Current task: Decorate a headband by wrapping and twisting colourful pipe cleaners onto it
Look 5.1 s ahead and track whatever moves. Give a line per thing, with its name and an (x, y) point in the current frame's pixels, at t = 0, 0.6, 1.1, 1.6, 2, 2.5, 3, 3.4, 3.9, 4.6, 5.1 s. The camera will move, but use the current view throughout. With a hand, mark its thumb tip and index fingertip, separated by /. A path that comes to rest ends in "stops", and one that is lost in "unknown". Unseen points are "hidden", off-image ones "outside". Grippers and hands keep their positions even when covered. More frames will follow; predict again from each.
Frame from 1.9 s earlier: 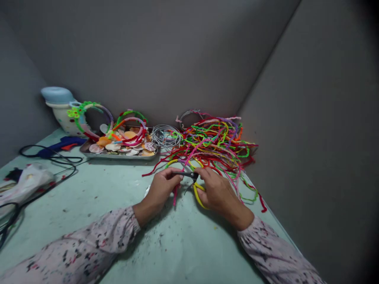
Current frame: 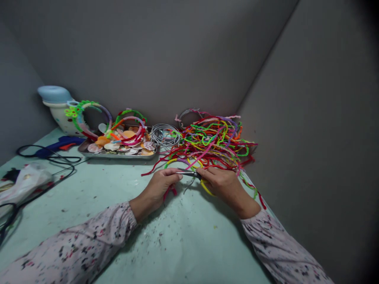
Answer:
yellow-handled scissors: (199, 177) (197, 177) (196, 178) (197, 178) (198, 177) (221, 175) (218, 182) (218, 181) (220, 181) hidden hidden
long pink pipe cleaner: (202, 155) (201, 156) (201, 156) (201, 157) (201, 157) (199, 153) (199, 153) (199, 154) (199, 154) (211, 156) (214, 155)
left hand: (185, 177)/(184, 173) (185, 178)/(185, 173) (185, 179)/(187, 175) (186, 180)/(186, 175) (186, 179)/(186, 175) (183, 175)/(181, 171) (183, 173)/(181, 171) (182, 173)/(180, 172) (182, 173)/(180, 173) (191, 182)/(190, 182) (193, 185)/(191, 190)
right hand: (203, 177)/(197, 171) (203, 180)/(196, 171) (202, 182)/(195, 173) (202, 180)/(196, 174) (201, 179)/(196, 172) (223, 181)/(217, 173) (224, 187)/(221, 183) (222, 187)/(221, 182) (224, 187)/(222, 183) (199, 169)/(198, 176) (199, 171)/(200, 178)

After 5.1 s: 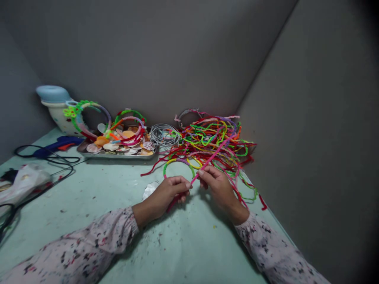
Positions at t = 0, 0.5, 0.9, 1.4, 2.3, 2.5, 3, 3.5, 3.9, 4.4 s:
long pink pipe cleaner: (213, 155) (213, 156) (216, 159) (216, 160) (215, 159) (214, 158) (214, 158) (203, 154) (200, 153) (198, 151)
left hand: (193, 186)/(190, 190) (192, 186)/(191, 189) (191, 184)/(193, 188) (190, 185)/(193, 186) (190, 186)/(192, 188) (191, 185)/(192, 189) (193, 186)/(192, 189) (185, 176)/(185, 178) (184, 175)/(183, 176) (182, 173)/(181, 174)
right hand: (199, 171)/(200, 178) (200, 170)/(198, 175) (200, 169)/(199, 176) (202, 168)/(201, 174) (195, 173)/(195, 179) (196, 173)/(196, 180) (196, 173)/(198, 181) (219, 184)/(220, 178) (226, 190)/(220, 181) (228, 187)/(223, 175)

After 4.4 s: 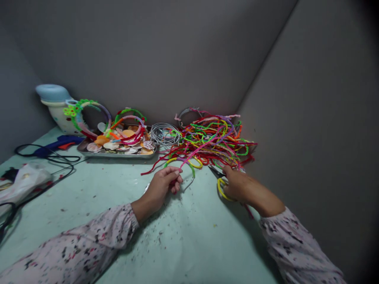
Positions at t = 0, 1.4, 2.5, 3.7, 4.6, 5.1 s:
yellow-handled scissors: (221, 177) (196, 177) stops
long pink pipe cleaner: (198, 150) (206, 153) stops
right hand: (228, 186)/(223, 174) (199, 187)/(195, 170) (201, 185)/(197, 177) (199, 182)/(198, 167) (203, 181)/(196, 173) (200, 183)/(195, 174)

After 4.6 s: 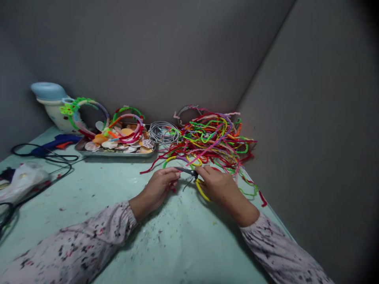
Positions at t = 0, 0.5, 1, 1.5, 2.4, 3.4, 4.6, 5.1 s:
yellow-handled scissors: (195, 175) (197, 175) (205, 167) (202, 170) (221, 178) (218, 177) hidden hidden
long pink pipe cleaner: (204, 151) (204, 152) (203, 150) (203, 150) (200, 151) (202, 151) (218, 157) (219, 156)
left hand: (182, 176)/(182, 175) (183, 176)/(184, 171) (182, 174)/(183, 169) (179, 174)/(183, 167) (177, 170)/(181, 168) (179, 171)/(182, 170) (190, 179)/(191, 182) (194, 184)/(191, 191)
right hand: (202, 180)/(195, 172) (200, 181)/(194, 172) (199, 175)/(201, 162) (197, 180)/(198, 165) (224, 184)/(222, 177) (220, 185)/(222, 179) (206, 165)/(204, 173) (209, 165)/(207, 170)

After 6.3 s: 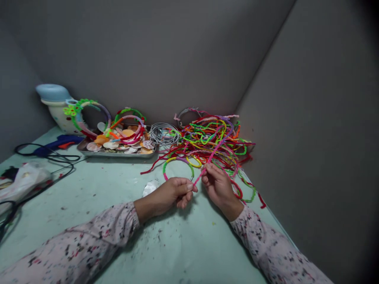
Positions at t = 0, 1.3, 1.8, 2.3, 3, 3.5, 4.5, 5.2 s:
long pink pipe cleaner: (213, 154) (215, 159) (206, 164) (214, 158) (223, 153) (212, 155) stops
left hand: (196, 185)/(196, 192) (199, 192)/(197, 201) (203, 208)/(200, 207) (203, 203)/(198, 205) (199, 195)/(196, 197) (197, 188)/(195, 194) stops
right hand: (206, 166)/(206, 168) (215, 158)/(216, 162) (206, 165)/(205, 169) (214, 160)/(209, 163) (223, 153)/(219, 156) (197, 173)/(199, 181) stops

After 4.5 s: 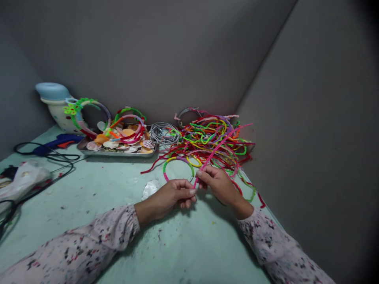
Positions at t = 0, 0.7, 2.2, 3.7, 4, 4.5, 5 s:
long pink pipe cleaner: (213, 154) (212, 156) (265, 197) (248, 223) stops
partly wrapped multicolour headband: (178, 159) (178, 159) (179, 153) (197, 157) stops
left hand: (198, 191)/(194, 193) (196, 189)/(195, 193) (185, 172)/(186, 173) (191, 173)/(191, 176) (193, 174)/(192, 176) stops
right hand: (197, 172)/(200, 181) (198, 172)/(198, 179) (204, 172)/(203, 171) (200, 183)/(199, 180) stops

